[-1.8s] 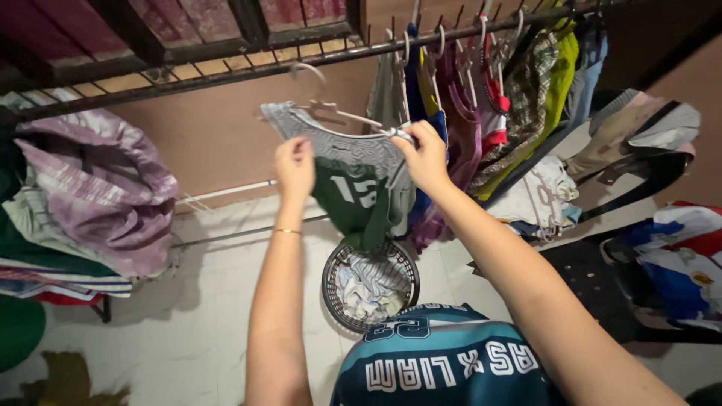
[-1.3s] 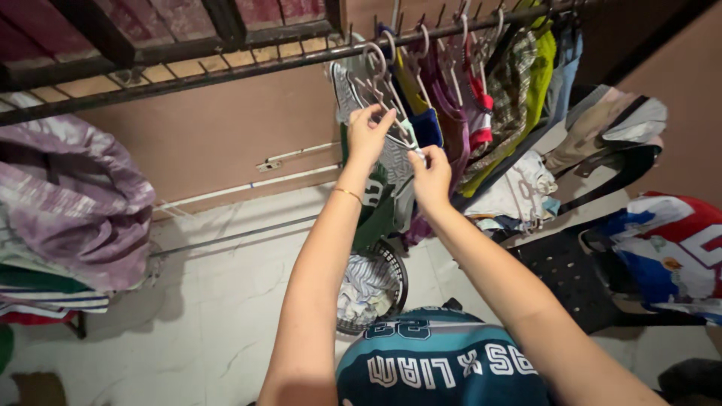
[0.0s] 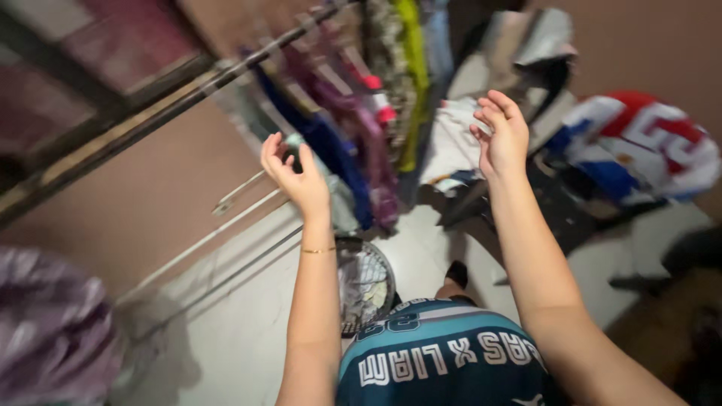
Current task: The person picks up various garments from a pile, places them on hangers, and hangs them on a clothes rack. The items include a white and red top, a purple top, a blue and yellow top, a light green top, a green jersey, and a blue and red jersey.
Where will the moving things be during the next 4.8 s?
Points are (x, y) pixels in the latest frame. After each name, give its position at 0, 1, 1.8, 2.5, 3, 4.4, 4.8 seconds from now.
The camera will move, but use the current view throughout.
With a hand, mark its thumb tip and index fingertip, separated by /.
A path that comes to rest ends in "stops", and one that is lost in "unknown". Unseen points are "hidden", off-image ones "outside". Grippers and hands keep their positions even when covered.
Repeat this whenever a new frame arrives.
blue, red and white jersey: (634, 144) (634, 144) (640, 162) (639, 168) (666, 156) (608, 152) (548, 217)
left hand: (306, 148)/(281, 137) (590, 150)/(589, 143) (575, 172)/(572, 170) (626, 236)/(629, 213) (690, 185)/(691, 180) (535, 145)/(525, 123) (484, 194)/(495, 200)
right hand: (487, 111)/(491, 96) (706, 245)/(710, 249) (661, 209)/(658, 213) (649, 224)/(648, 221) (697, 211)/(684, 202) (625, 164)/(618, 132) (558, 219)/(539, 186)

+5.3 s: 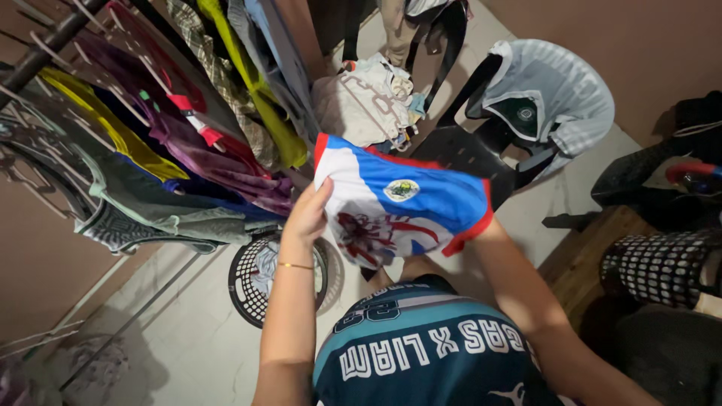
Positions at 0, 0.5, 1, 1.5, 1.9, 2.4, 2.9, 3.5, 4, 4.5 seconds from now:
blue, red and white jersey: (400, 205) (401, 166) (403, 156) (374, 146) (341, 149) (348, 136) (333, 118) (324, 153) (293, 185) (262, 217)
pink plastic hanger: (372, 104) (372, 104) (372, 104) (372, 104) (379, 109) (384, 113) (427, 95) (370, 124) (345, 112) (263, 152)
left hand: (331, 180)/(345, 169) (321, 153)/(315, 147) (317, 155)/(318, 154) (359, 156)/(357, 144) (320, 165)/(323, 159) (323, 153)/(333, 146) (327, 137)/(320, 116) (319, 158)/(308, 130) (275, 173)/(260, 156) (180, 232)/(165, 221)
right hand: (415, 213)/(403, 182) (430, 166)/(415, 145) (429, 160)/(419, 144) (405, 127)/(399, 129) (394, 116)/(399, 115) (400, 116)/(399, 110) (464, 81)/(464, 75) (391, 128)/(389, 118) (330, 198)/(328, 179) (373, 163)/(364, 148)

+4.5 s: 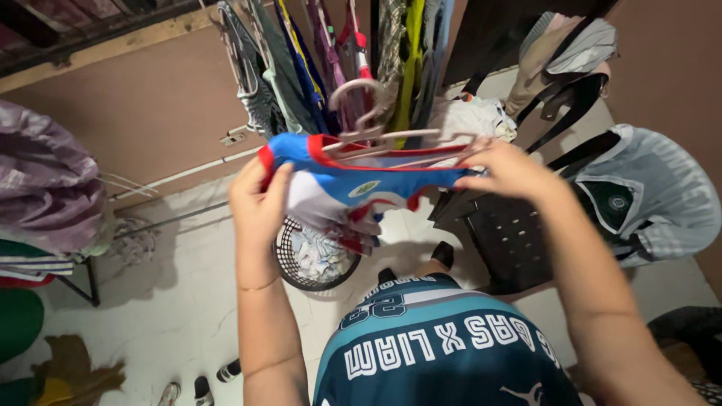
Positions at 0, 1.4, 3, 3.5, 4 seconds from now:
blue, red and white jersey: (350, 186) (377, 189) (285, 182) (159, 188) (170, 167)
pink plastic hanger: (375, 135) (378, 116) (210, 83) (62, 69) (115, 73)
left hand: (290, 164)/(284, 150) (280, 166)/(259, 160) (135, 153)/(106, 155) outside (24, 171)/(8, 162)
right hand: (460, 189)/(458, 172) (478, 111)/(475, 106) (337, 6)/(343, 11) (213, 3)/outside (217, 41)/(217, 36)

